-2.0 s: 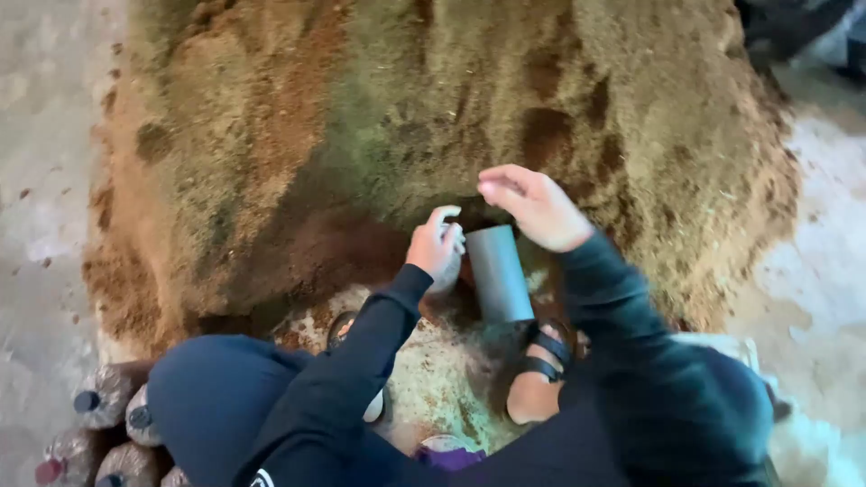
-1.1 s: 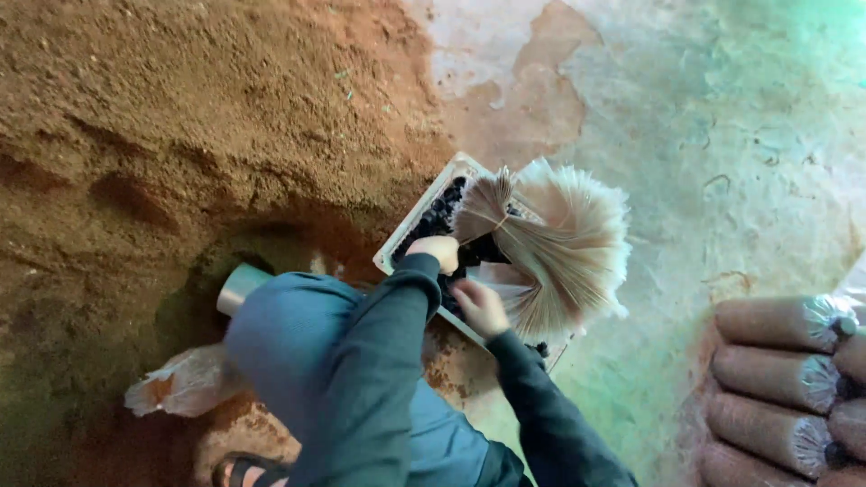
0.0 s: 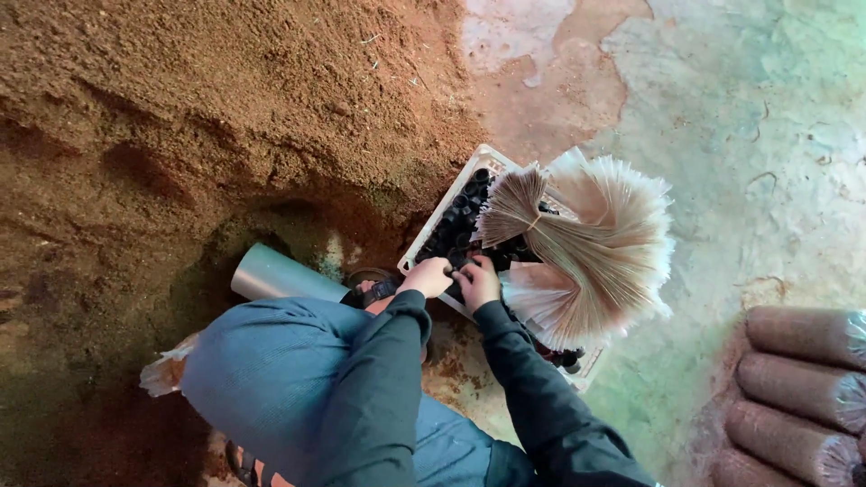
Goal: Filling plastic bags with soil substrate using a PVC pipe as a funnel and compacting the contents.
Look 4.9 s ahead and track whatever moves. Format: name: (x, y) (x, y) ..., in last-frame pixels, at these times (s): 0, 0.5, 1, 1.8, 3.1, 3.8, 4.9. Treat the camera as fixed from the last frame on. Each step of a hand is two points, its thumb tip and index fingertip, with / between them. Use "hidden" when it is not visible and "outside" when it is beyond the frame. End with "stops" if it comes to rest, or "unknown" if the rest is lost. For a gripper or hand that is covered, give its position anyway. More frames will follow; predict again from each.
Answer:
black plastic neck ring: (451, 272) (481, 238) (457, 235) (495, 208) (502, 209) (485, 227) (491, 203)
black plastic cap: hidden hidden hidden (509, 234) (510, 210) (495, 229) (495, 212)
left hand: (449, 277)/(449, 265) (477, 239)/(476, 237) (459, 230)/(451, 246) (507, 229)/(511, 194) (516, 238)/(508, 190) (500, 255)/(499, 218) (504, 235)/(503, 183)
right hand: (454, 273)/(463, 273) (512, 226)/(483, 236) (455, 304)/(458, 296) (523, 229)/(504, 215) (498, 225)/(520, 198) (493, 224)/(496, 227) (509, 214)/(520, 205)

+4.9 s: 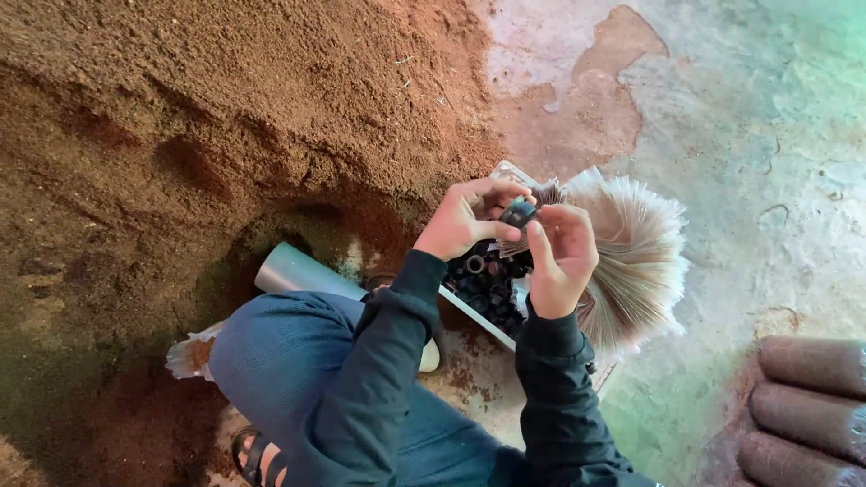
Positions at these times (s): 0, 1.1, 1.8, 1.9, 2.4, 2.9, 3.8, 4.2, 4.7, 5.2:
black plastic neck ring: (517, 207) (497, 210) (515, 225) (518, 230) (508, 230) (470, 237) (462, 244) (469, 248) (477, 252) (486, 257)
black plastic cap: (520, 215) (500, 212) (520, 228) (522, 231) (521, 236) (501, 241) (499, 254) (498, 252) (507, 254) (505, 253)
left hand: (527, 238)/(528, 190) (512, 232)/(509, 194) (509, 216)/(526, 205) (506, 238)/(529, 217) (514, 224)/(514, 223) (505, 248)/(510, 237) (499, 245)/(486, 267) (497, 263)/(501, 247) (493, 229)/(479, 254) (504, 236)/(503, 248)
right hand: (533, 218)/(544, 209) (518, 222)/(517, 220) (516, 240)/(514, 246) (517, 246)/(516, 262) (531, 250)/(528, 254) (521, 247)/(520, 251) (514, 252)/(509, 255) (514, 261)/(511, 274) (520, 264)/(525, 281) (529, 264)/(518, 243)

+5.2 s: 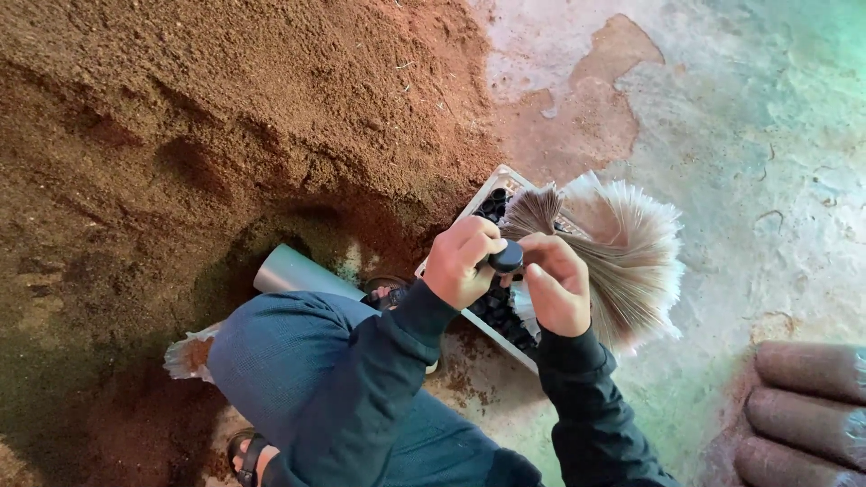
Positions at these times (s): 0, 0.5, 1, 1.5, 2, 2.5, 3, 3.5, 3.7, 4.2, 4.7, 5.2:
clear plastic bag filled with soil: (188, 356) (188, 356) (188, 356) (188, 356) (188, 356) (188, 356) (199, 370) (195, 368) (197, 368) (194, 366) (194, 367) (203, 361)
black plastic neck ring: (487, 260) (481, 258) (380, 313) (254, 382) (176, 380) (175, 374) (219, 362) (215, 360) (217, 357) (211, 358) (214, 359) hidden
black plastic cap: (506, 256) (501, 255) (505, 281) (392, 322) (150, 263) (237, 286) (239, 299) (242, 311) stops
left hand: (505, 239)/(504, 250) (503, 241)/(501, 251) (489, 266)/(498, 240) (255, 383)/(269, 370) (192, 375)/(179, 368) (227, 370)/(172, 354) (241, 359)/(222, 352) (227, 346)/(225, 347) (228, 345)/(227, 347) (222, 351)/(215, 354) (228, 363)/(216, 356) (246, 344)/(235, 352)
right hand: (529, 267)/(518, 246) (514, 266)/(518, 257) (483, 297)/(496, 262) (387, 354)/(380, 310) (155, 289)/(148, 259) (248, 303)/(216, 288) (253, 380)/(228, 317) (232, 359)/(213, 322) (238, 350)/(217, 322) (237, 345)/(216, 326) (250, 350)/(224, 322) (251, 349)/(220, 323)

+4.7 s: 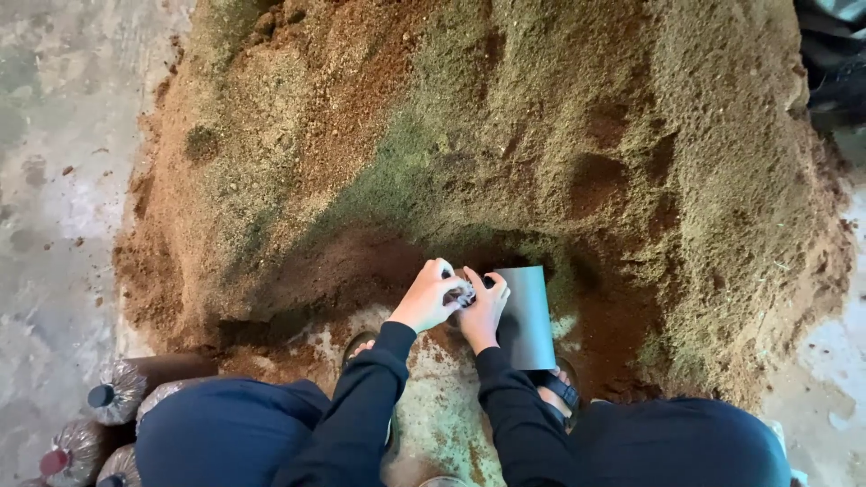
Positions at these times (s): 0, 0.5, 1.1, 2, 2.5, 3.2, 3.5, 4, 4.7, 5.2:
black plastic neck ring: (452, 294) hidden hidden (449, 289) (453, 290) (445, 277) (448, 292) (452, 288) (459, 279) (460, 282)
left hand: (454, 305)/(456, 295) (462, 301)/(454, 299) (454, 292)/(450, 297) (472, 305)/(458, 284) (472, 311)/(467, 284) (456, 295)/(456, 291) (464, 288)/(454, 295) (467, 291)/(455, 293) (461, 280)/(466, 275) (466, 282)/(472, 277)
right hand: (455, 305)/(467, 272) (458, 306)/(467, 271) (454, 307)/(469, 270) (460, 298)/(461, 266) (459, 317)/(459, 274) (456, 311)/(468, 278) (449, 306)/(469, 270) (477, 296)/(479, 269) (470, 285)/(487, 277) (470, 286)/(485, 278)

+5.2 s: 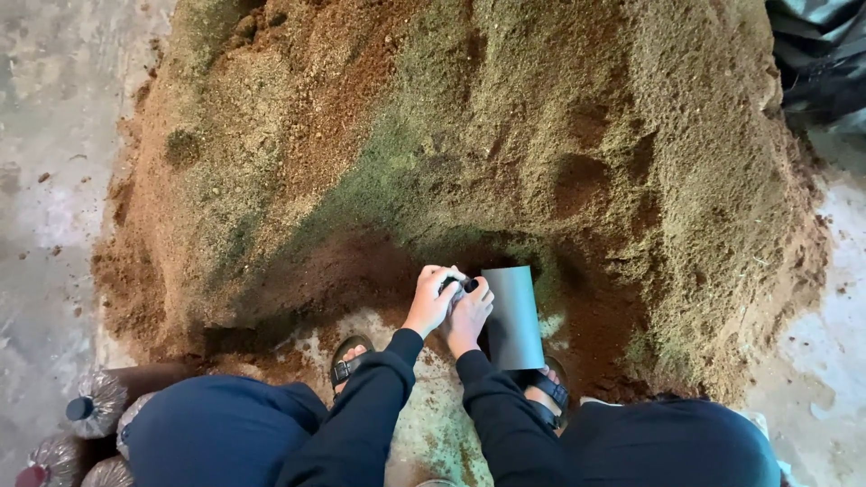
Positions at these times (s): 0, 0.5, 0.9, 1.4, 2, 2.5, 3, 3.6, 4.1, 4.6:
left hand: (455, 283)/(460, 278) (453, 291)/(455, 277) (461, 292)/(455, 284) (460, 287)/(453, 276) (461, 289)/(454, 274) (463, 291)/(458, 278) (461, 302)/(460, 280) stops
right hand: (459, 287)/(474, 279) (446, 312)/(449, 272) (455, 299)/(460, 288) (461, 302)/(461, 300) (456, 303)/(456, 300) (452, 305)/(458, 298) (456, 305)/(472, 297) (447, 284)/(467, 303) (458, 296)/(459, 291) (459, 294)/(463, 290)

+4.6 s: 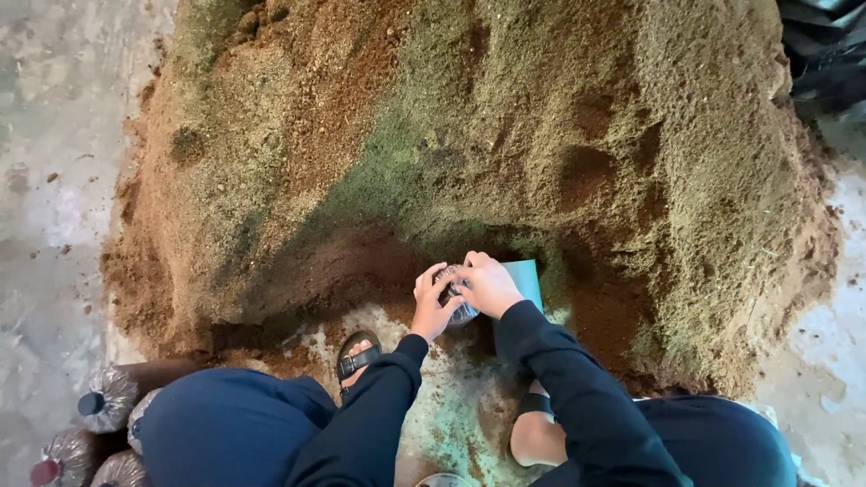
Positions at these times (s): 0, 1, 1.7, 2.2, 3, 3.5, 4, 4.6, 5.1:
right hand: (461, 288)/(465, 285) (467, 281)/(469, 288) (469, 294)/(463, 291) (456, 289)/(462, 291) (460, 303)/(464, 307) (464, 288)/(470, 280) (457, 289)/(465, 292) (466, 282)/(475, 282) (449, 288)/(462, 293)

